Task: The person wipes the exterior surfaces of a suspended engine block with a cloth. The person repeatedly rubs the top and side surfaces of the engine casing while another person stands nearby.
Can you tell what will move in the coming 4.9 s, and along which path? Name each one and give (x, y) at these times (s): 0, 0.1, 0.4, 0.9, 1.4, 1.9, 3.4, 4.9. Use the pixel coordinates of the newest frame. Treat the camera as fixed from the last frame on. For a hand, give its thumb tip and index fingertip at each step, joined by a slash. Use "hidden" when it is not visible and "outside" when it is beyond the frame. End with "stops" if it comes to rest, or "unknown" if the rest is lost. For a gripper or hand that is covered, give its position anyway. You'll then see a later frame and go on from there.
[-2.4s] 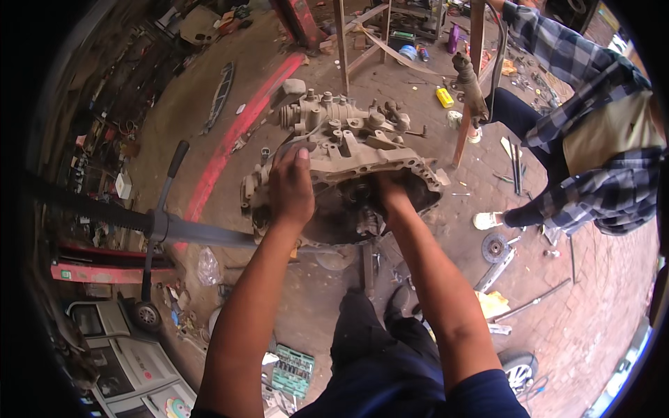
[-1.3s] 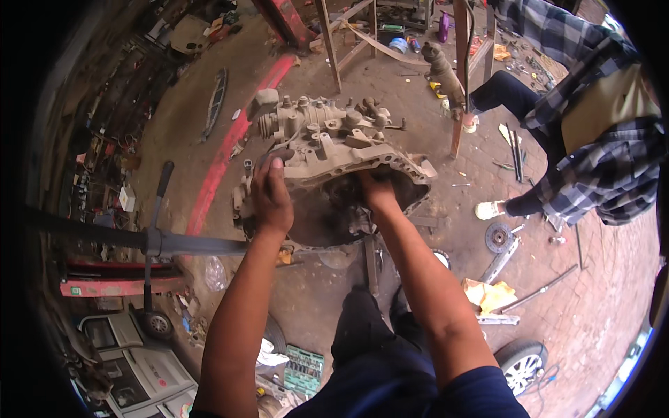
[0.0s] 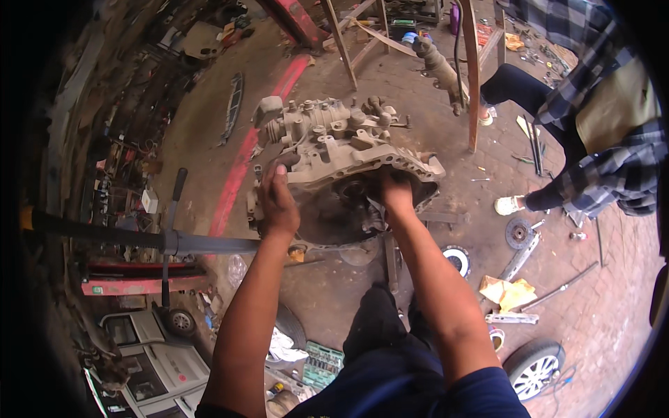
grey cloth work glove: (374, 216) (367, 217) (384, 212) (382, 204) stops
left hand: (277, 168)/(293, 161) (273, 170)/(289, 163) (280, 165)/(297, 158) (286, 171)/(292, 160) (279, 179)/(285, 167) (290, 172)/(296, 161) (289, 172)/(297, 162) (297, 167)/(299, 160)
right hand: (379, 163)/(371, 170) (377, 167)/(372, 168) (380, 176)/(384, 168) (453, 159)/(446, 156) (426, 147)/(420, 148) (435, 145)/(428, 148) (442, 151)/(433, 153) (452, 150)/(444, 144)

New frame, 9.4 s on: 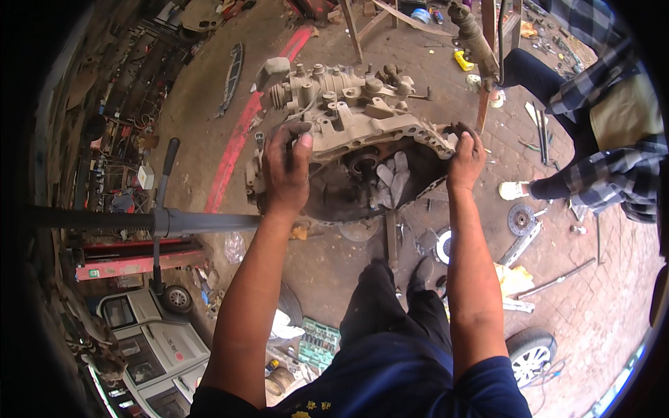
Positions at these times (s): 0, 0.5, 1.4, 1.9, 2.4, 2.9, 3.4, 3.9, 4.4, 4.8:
left hand: (305, 137)/(306, 129) (306, 138)/(306, 129) (306, 136)/(306, 129) (310, 136)/(307, 129) (308, 134)/(306, 130) (304, 137)/(305, 122) (281, 132)/(300, 114) (295, 139)/(304, 113) stops
right hand: (467, 134)/(460, 127) (467, 134)/(459, 128) (468, 134)/(458, 127) (467, 133)/(457, 125) (459, 135)/(455, 122) (458, 160)/(456, 144) (450, 189)/(458, 174) stops

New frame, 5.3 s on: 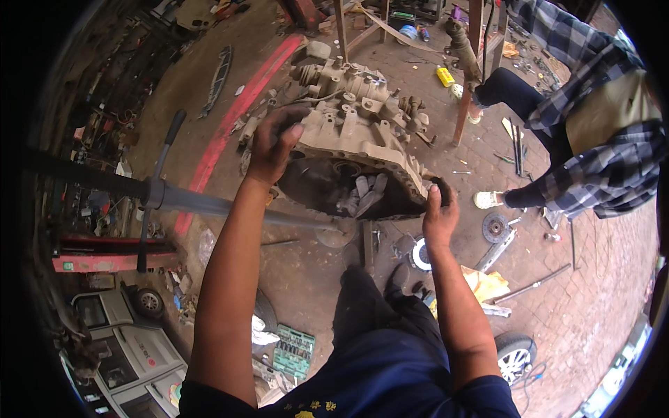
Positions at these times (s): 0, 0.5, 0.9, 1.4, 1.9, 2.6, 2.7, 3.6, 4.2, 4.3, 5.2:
dusty metal gearbox housing: (343, 143) (342, 143) (341, 142) (340, 140) (340, 138) (341, 133) (341, 132) (346, 131) (338, 132) (341, 136) (338, 130)
left hand: (298, 129)/(305, 114) (299, 126)/(306, 111) (301, 125)/(307, 110) (300, 123)/(305, 109) (299, 120)/(304, 106) (298, 121)/(304, 106) (298, 121)/(305, 106) (303, 121)/(308, 106) (266, 96)/(291, 100) (235, 98)/(258, 94) (261, 98)/(255, 112)
right hand: (433, 187)/(438, 183) (433, 184)/(438, 183) (433, 182)/(439, 179) (433, 184)/(441, 177) (431, 182)/(439, 176) (428, 184)/(440, 177) (428, 184)/(440, 176) (414, 204)/(442, 164) (407, 194)/(428, 157) (409, 193)/(428, 156) (416, 191)/(438, 152)

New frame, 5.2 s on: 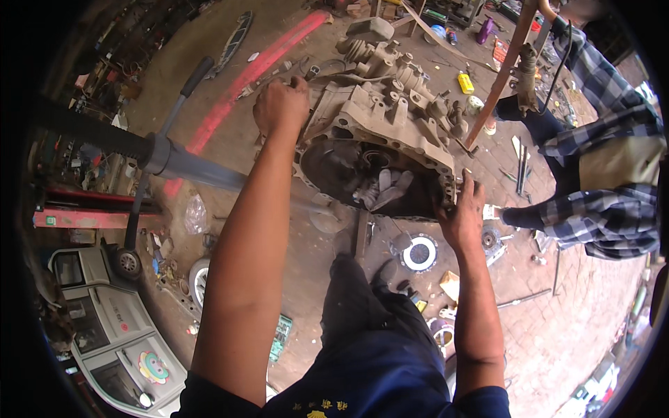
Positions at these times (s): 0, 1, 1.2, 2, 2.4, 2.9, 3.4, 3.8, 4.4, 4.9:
dusty metal gearbox housing: (373, 129) (371, 129) (370, 125) (371, 124) (371, 124) (367, 122) (368, 122) (366, 121) (367, 120) (366, 115)
left hand: (295, 77)/(284, 91) (296, 78)/(287, 83) (297, 76)/(288, 81) (299, 73)/(290, 80) (300, 73)/(289, 81) (298, 71)/(289, 80) (296, 70)/(287, 77) (295, 69)/(286, 76) stops
right hand: (438, 205)/(467, 171) (436, 203)/(465, 176) (438, 202)/(462, 177) (439, 196)/(463, 176) stops

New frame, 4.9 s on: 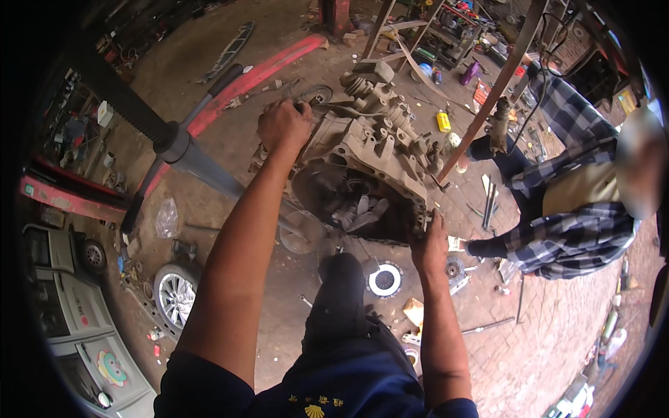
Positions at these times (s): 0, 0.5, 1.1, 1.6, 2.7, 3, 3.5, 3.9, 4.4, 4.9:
right hand: (412, 227)/(434, 213) (408, 237)/(438, 217) (407, 237)/(428, 219) (407, 238)/(430, 219) (409, 236)/(432, 216) (444, 227)/(433, 218) (449, 226)/(431, 216) (446, 230)/(430, 219) (442, 230)/(429, 222) (439, 223)/(427, 219)

